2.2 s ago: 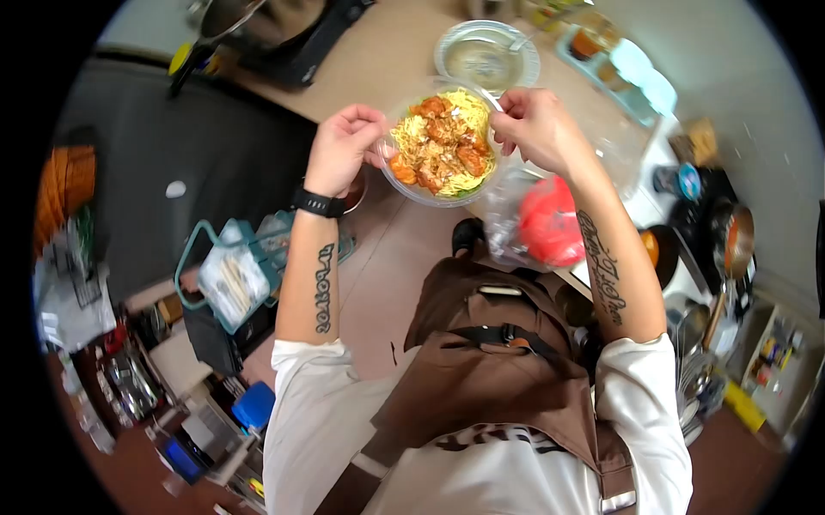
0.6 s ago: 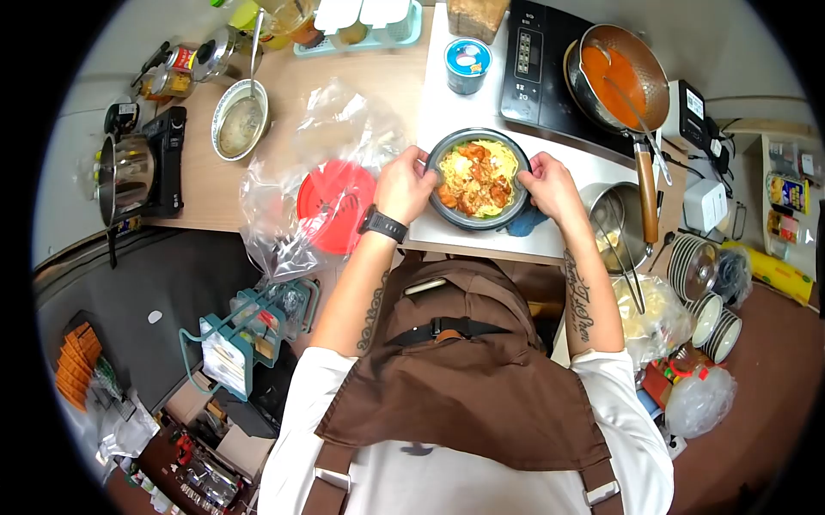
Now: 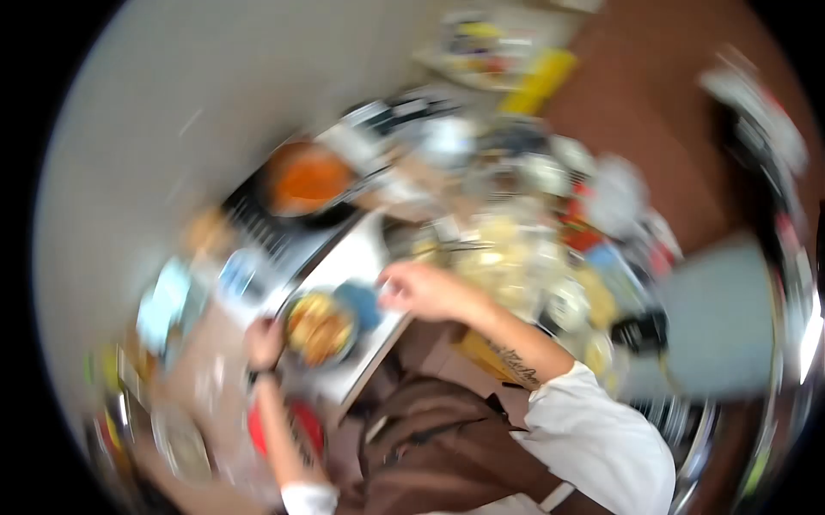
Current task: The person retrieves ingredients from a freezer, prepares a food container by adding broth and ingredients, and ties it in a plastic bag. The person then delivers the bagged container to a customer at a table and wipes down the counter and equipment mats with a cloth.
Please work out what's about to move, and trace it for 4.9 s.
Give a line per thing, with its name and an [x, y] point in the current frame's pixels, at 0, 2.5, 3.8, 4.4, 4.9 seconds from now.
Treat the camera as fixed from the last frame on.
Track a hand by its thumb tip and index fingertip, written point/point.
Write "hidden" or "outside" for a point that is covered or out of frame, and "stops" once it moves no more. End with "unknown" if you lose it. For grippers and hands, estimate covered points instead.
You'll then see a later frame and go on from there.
clear tray of noodles and meat: [318, 327] hidden hidden [374, 419] hidden
black takeaway bowl: [318, 330] hidden hidden [332, 401] [332, 401]
round red plastic lid: hidden hidden [745, 229] [465, 391] [324, 392]
left hand: [285, 300]/[281, 299] [552, 225]/[545, 206] [736, 209]/[731, 210] [440, 431]/[431, 425] [313, 427]/[306, 426]
right hand: [387, 291]/[389, 274] [783, 145]/[787, 146] [752, 259]/[753, 257] [495, 355]/[482, 342] [342, 354]/[340, 349]

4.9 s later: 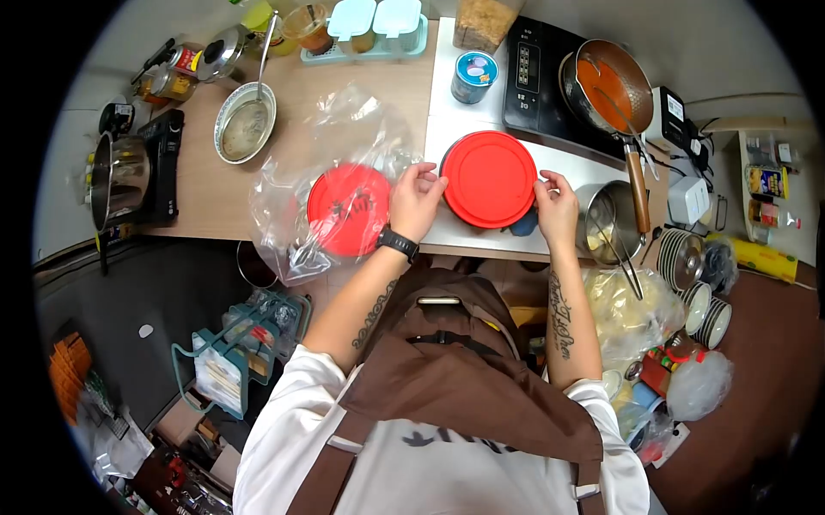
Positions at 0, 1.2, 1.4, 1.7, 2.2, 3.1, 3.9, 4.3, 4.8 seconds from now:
round red plastic lid: [489, 178] [490, 183] [490, 189] [492, 187] [493, 189] [485, 186] [394, 259] [313, 251] [338, 263]
clear plastic carrier bag: [330, 191] [330, 191] [330, 191] [330, 191] [330, 191] [330, 191] [330, 191] [324, 258] [354, 243]
left hand: [442, 180]/[436, 171] [462, 142]/[461, 144] [468, 142]/[466, 144] [440, 184]/[436, 178] [465, 226]/[455, 216] [479, 236]/[453, 222] [358, 306]/[348, 296] [272, 272]/[272, 265] [249, 305]/[242, 267]
right hand: [539, 183]/[540, 178] [505, 135]/[504, 137] [489, 137]/[491, 139] [529, 165]/[528, 169] [535, 202]/[533, 195] [515, 222]/[522, 210] [467, 268]/[453, 246] [362, 256]/[360, 252] [404, 241]/[411, 212]

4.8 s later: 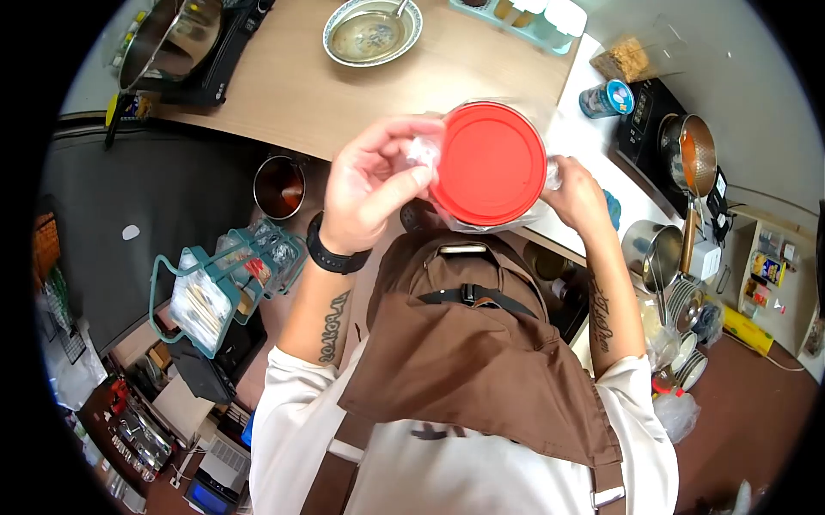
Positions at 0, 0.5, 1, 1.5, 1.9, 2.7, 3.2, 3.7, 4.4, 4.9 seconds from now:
clear plastic carrier bag: [485, 167] [539, 177] [520, 165] [503, 187] [523, 167] [522, 161] [508, 157] [489, 156] [497, 155] [507, 135]
left hand: [428, 168]/[434, 116] [495, 177]/[522, 153] [526, 175]/[553, 125] [468, 175]/[483, 120] [586, 178]/[585, 159] [579, 129]/[580, 102] [533, 131]/[532, 135] [458, 77]/[461, 84] [489, 219]/[497, 183] [501, 198]/[512, 174]
right hand: [544, 184]/[554, 161] [623, 249]/[624, 250] [491, 221]/[489, 188] [548, 211]/[540, 191] [595, 205]/[634, 179] [589, 118]/[579, 148] [563, 156]/[554, 143] [537, 220]/[539, 209] [567, 181]/[564, 186] [529, 192]/[531, 191]

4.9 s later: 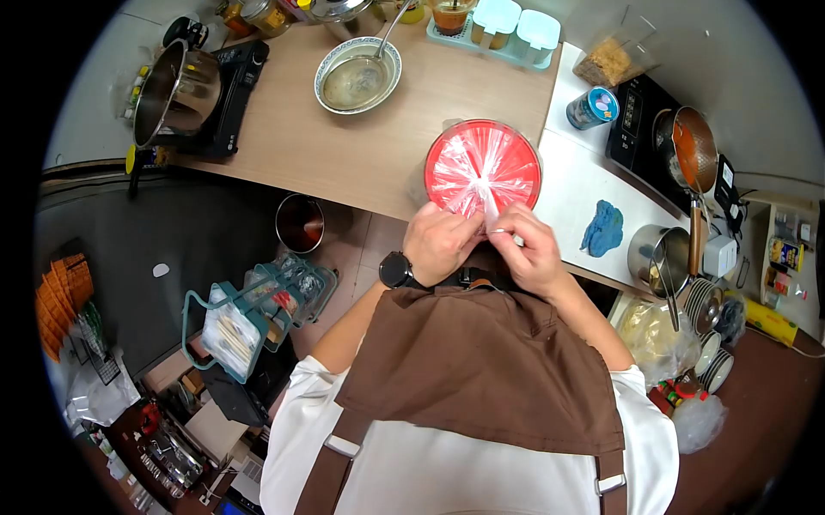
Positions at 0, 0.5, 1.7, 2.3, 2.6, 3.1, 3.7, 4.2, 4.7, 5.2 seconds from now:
clear plastic carrier bag: [482, 176] [488, 185] [484, 171] [500, 176] [492, 190] [498, 182] [473, 167] [489, 187] [470, 207] [479, 198]
left hand: [476, 239]/[482, 217] [511, 193]/[510, 177] [391, 102]/[406, 99] [454, 131]/[471, 91] [519, 160]/[516, 103] [454, 136]/[459, 120] [403, 110]/[401, 100] [434, 133]/[432, 105] [498, 163]/[515, 124] [485, 157]/[487, 163]
right hand: [494, 234]/[496, 233] [533, 181]/[525, 158] [566, 190]/[562, 199] [547, 179]/[526, 150] [503, 175]/[497, 125] [515, 174]/[520, 186] [546, 209]/[544, 218] [561, 223]/[542, 200] [492, 182]/[483, 138] [502, 159]/[506, 180]

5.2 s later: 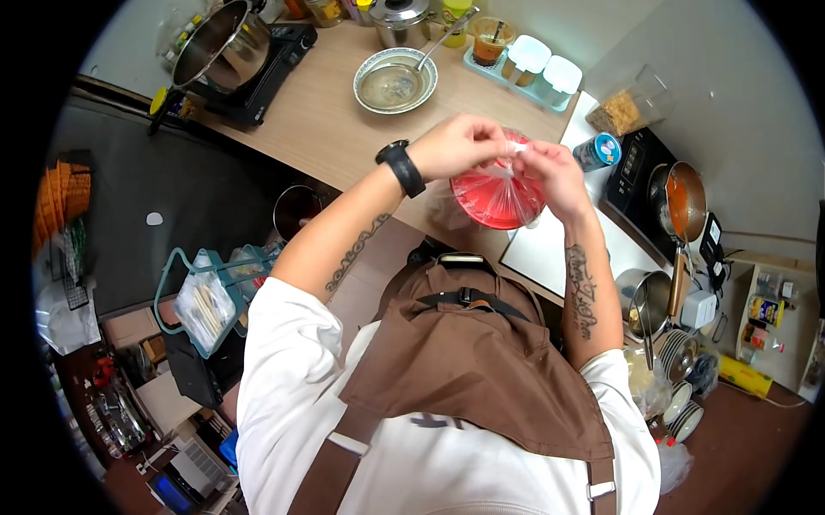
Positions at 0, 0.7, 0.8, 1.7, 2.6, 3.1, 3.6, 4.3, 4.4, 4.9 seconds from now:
round red plastic lid: [499, 179] [499, 179] [499, 179] [493, 207] [318, 474] [272, 494] [209, 468] [126, 355] [120, 340] [100, 243]
clear plastic carrier bag: [496, 180] [485, 188] [483, 188] [508, 205] [313, 497] [263, 504] [201, 474] [120, 360] [114, 344] [93, 245]
left hand: [511, 142]/[510, 152] [534, 117]/[525, 148] [545, 123]/[532, 154] [497, 166]/[501, 177] [299, 510]/[301, 505] [252, 505]/[256, 506] [196, 472]/[196, 470] [117, 358]/[117, 357] [112, 342]/[113, 342] [91, 238]/[92, 239]
right hand: [522, 151]/[523, 169] [525, 164]/[519, 144] [498, 209]/[512, 161] [497, 163]/[492, 161] [336, 488]/[304, 480] [282, 500]/[262, 498] [209, 474]/[201, 470] [117, 353]/[118, 354] [112, 339]/[112, 339] [92, 238]/[92, 239]

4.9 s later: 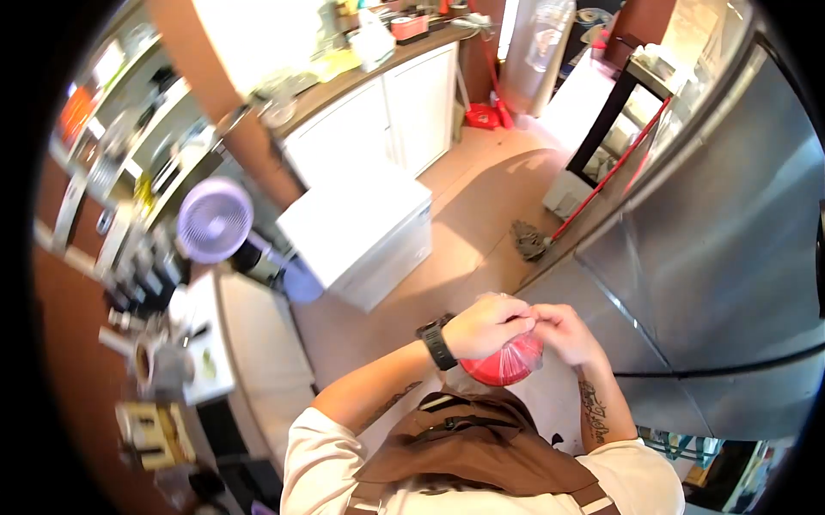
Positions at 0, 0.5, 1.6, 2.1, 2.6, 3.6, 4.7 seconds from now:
round red plastic lid: [501, 348] [531, 109] [612, 42] [637, 43] [646, 43] [642, 41] [639, 36]
clear plastic carrier bag: [499, 349] [529, 105] [610, 42] [636, 42] [645, 42] [640, 40] [638, 36]
left hand: [529, 321]/[521, 327] [544, 76]/[547, 74] [544, 5]/[537, 2] [581, 37]/[579, 33] [575, 62]/[568, 63] [618, 47]/[611, 46] [609, 54]/[603, 54]
right hand: [531, 323]/[520, 324] [552, 76]/[552, 81] [621, 27]/[620, 30] [642, 29]/[641, 31] [650, 31]/[649, 32] [645, 28]/[644, 31] [647, 60]/[646, 62]

